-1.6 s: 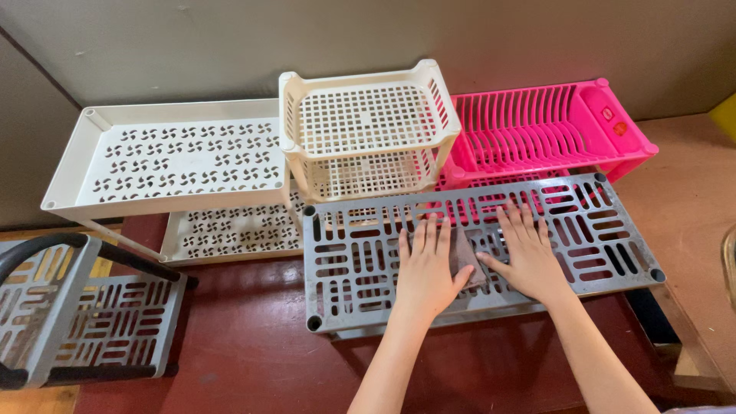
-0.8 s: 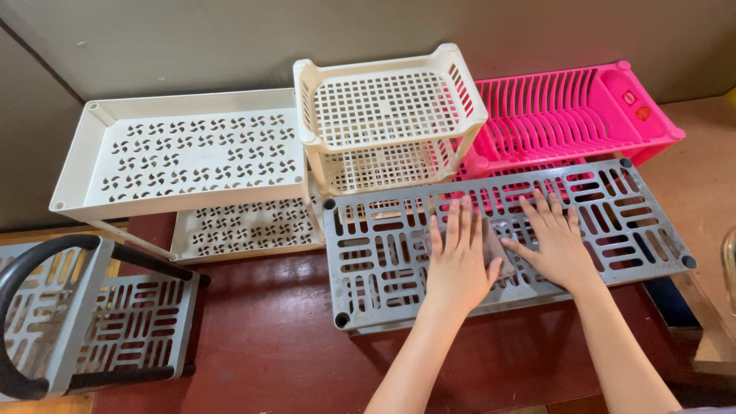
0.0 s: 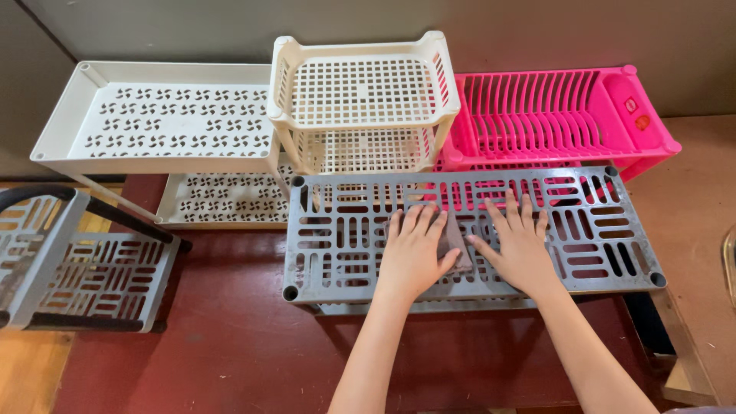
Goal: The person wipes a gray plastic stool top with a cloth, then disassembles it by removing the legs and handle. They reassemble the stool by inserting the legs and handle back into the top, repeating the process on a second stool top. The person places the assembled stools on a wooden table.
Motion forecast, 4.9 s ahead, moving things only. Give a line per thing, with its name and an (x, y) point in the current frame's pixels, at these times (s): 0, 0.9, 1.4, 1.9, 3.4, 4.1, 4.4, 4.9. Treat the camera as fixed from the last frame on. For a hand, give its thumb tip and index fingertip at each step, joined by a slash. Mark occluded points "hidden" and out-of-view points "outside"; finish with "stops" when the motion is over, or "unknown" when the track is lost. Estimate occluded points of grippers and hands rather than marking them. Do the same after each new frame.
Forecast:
folded gray cloth: (443, 244) (441, 239) (442, 241) (437, 239) (445, 257) (429, 242) (390, 261) (348, 261)
left hand: (456, 252)/(442, 212) (452, 241)/(444, 221) (459, 246)/(450, 221) (470, 252)/(454, 202) (444, 266)/(436, 225) (401, 286)/(399, 236) (389, 284)/(394, 250) (330, 282)/(332, 250)
right hand: (471, 240)/(489, 200) (476, 237)/(491, 200) (477, 238)/(486, 201) (479, 237)/(497, 199) (483, 241)/(497, 205) (419, 265)/(416, 228) (395, 290)/(382, 263) (375, 281)/(382, 250)

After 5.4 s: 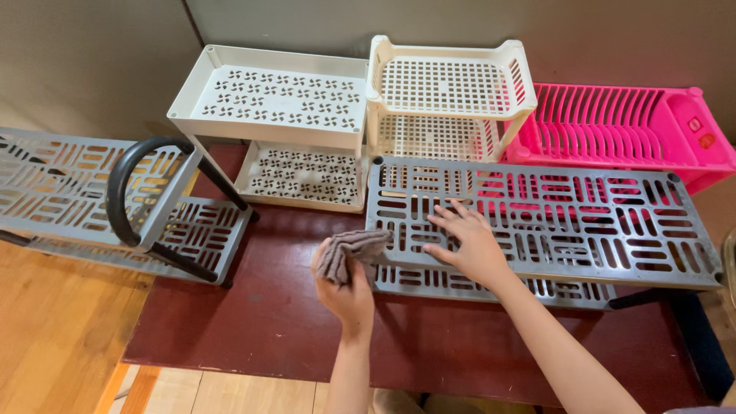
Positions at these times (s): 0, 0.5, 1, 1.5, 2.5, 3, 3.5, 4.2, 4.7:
folded gray cloth: (348, 252) (347, 296) (351, 303) stops
gray slotted plastic stool top: (541, 220) (541, 220) (526, 218) (529, 211) (518, 209) (512, 207) stops
left hand: (352, 253)/(331, 241) (370, 304)/(341, 286) (372, 255)/(377, 241) (384, 253)/(384, 280) (467, 261)/(445, 216) (533, 270)/(519, 221) (560, 266)/(532, 218) (567, 260)/(537, 214) (555, 264)/(537, 213)
right hand: (425, 250)/(430, 217) (425, 248)/(432, 216) (417, 278)/(421, 214) (428, 275)/(429, 210) (544, 270)/(566, 225) (660, 277)/(686, 216) (693, 276)/(704, 230) (709, 264)/(693, 258) (690, 264)/(690, 248)

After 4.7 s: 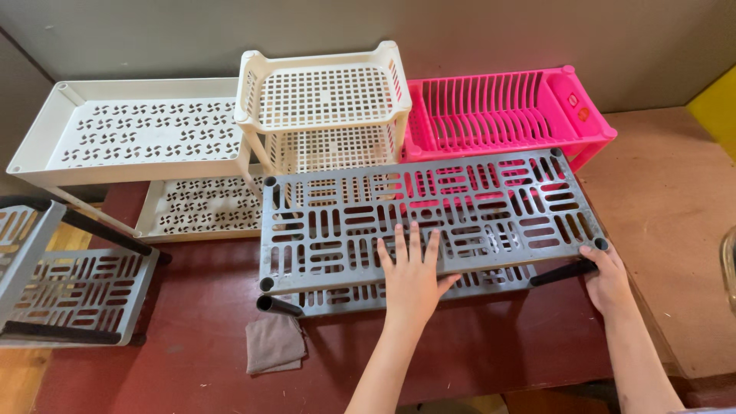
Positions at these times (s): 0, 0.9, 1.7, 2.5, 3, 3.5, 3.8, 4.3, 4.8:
left hand: (458, 277)/(433, 229) (308, 204)/(272, 189) (306, 188)/(282, 188) (307, 187)/(283, 189) (314, 196)/(277, 182) (417, 284)/(380, 226) (409, 285)/(397, 230) (403, 283)/(393, 234) (406, 287)/(395, 238)
right hand: (587, 252)/(586, 237) (558, 175)/(564, 161) (546, 169)/(549, 159) (550, 174)/(556, 153) (553, 172)/(563, 153) (563, 207)/(586, 187) (569, 215)/(597, 199) (570, 213)/(596, 198) (579, 214)/(601, 197)

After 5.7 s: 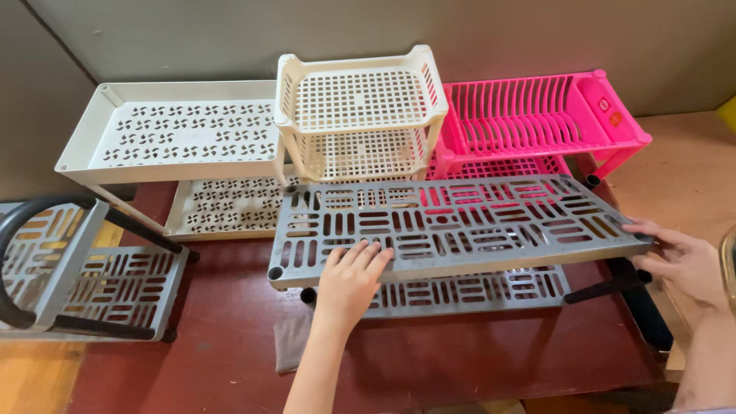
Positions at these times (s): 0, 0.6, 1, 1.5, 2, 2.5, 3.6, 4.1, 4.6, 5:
gray slotted plastic stool top: (446, 222) (460, 210) (463, 193) (430, 215) (428, 222) (400, 274) (352, 360) (331, 360) (319, 357) (316, 344)
left hand: (384, 274)/(389, 246) (294, 234)/(263, 195) (277, 215)/(242, 191) (280, 231)/(232, 187) (269, 223)/(247, 198) (249, 272)/(222, 262) (197, 358)/(180, 358) (218, 362)/(197, 358) (228, 357)/(203, 340) (237, 346)/(200, 328)
right hand: (636, 262)/(626, 229) (643, 208)/(656, 197) (672, 191)/(692, 163) (597, 208)/(610, 174) (580, 223)/(612, 171) (557, 255)/(563, 203) (514, 318)/(528, 255) (459, 334)/(463, 284) (456, 337)/(457, 288) (458, 322)/(457, 285)

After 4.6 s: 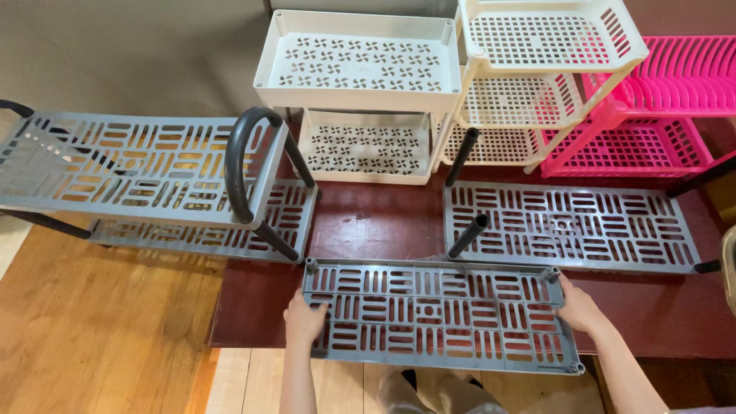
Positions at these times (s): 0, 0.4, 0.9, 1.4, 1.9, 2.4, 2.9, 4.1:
black tube leg: (468, 235) (468, 235) (468, 235) (466, 220) (478, 261) (440, 301) (424, 349) (424, 349)
black tube leg: (710, 266) (710, 266) (710, 266) (710, 266) (710, 266) (710, 266) (710, 266) (693, 230)
left hand: (327, 303)/(299, 285) (334, 294)/(297, 273) (430, 266)/(401, 234) (447, 240)/(443, 229) (447, 273)/(446, 255) (436, 310)/(422, 286) (501, 300)/(490, 278) (545, 278)/(545, 246)
right hand: (552, 310)/(555, 264) (554, 296)/(554, 261) (519, 288)/(528, 253) (514, 296)/(509, 257) (513, 298)/(509, 260) (519, 298)/(521, 258) (570, 279)/(583, 261) (666, 259)/(669, 248)

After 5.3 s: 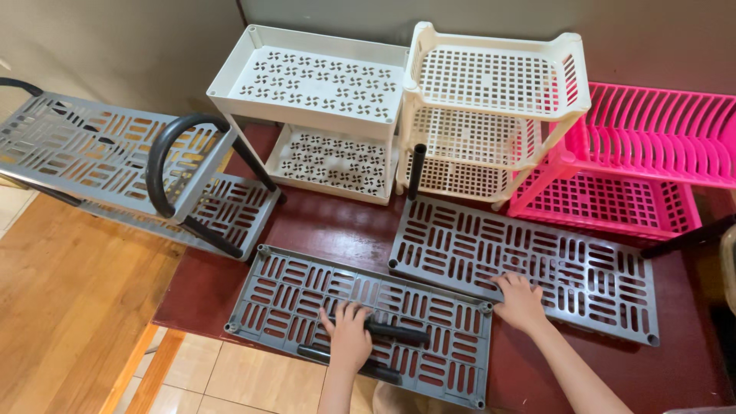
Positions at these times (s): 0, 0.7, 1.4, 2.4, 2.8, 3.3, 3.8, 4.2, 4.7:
black tube leg: (384, 329) (354, 345) stops
black tube leg: (415, 171) (415, 171) (400, 163) (364, 302) (363, 311) (358, 281) stops
black tube leg: (690, 237) (690, 237) (690, 237) (690, 237) (690, 237) (690, 237) (676, 208) (681, 208) (617, 214)
left hand: (366, 332)/(369, 312) (417, 289)/(412, 266) (404, 172)/(397, 155) (345, 287)/(324, 268) (355, 290)/(330, 268) (515, 310)/(516, 272) (518, 303)/(520, 272) (523, 307)/(521, 272) (533, 310)/(523, 272)
right hand: (500, 308)/(495, 279) (463, 305)/(476, 273) (466, 299)/(474, 266) (468, 306)/(481, 275) (477, 306)/(488, 280) (578, 285)/(579, 272) (626, 227)/(642, 224) (626, 224)/(633, 227) (594, 241)/(604, 236)

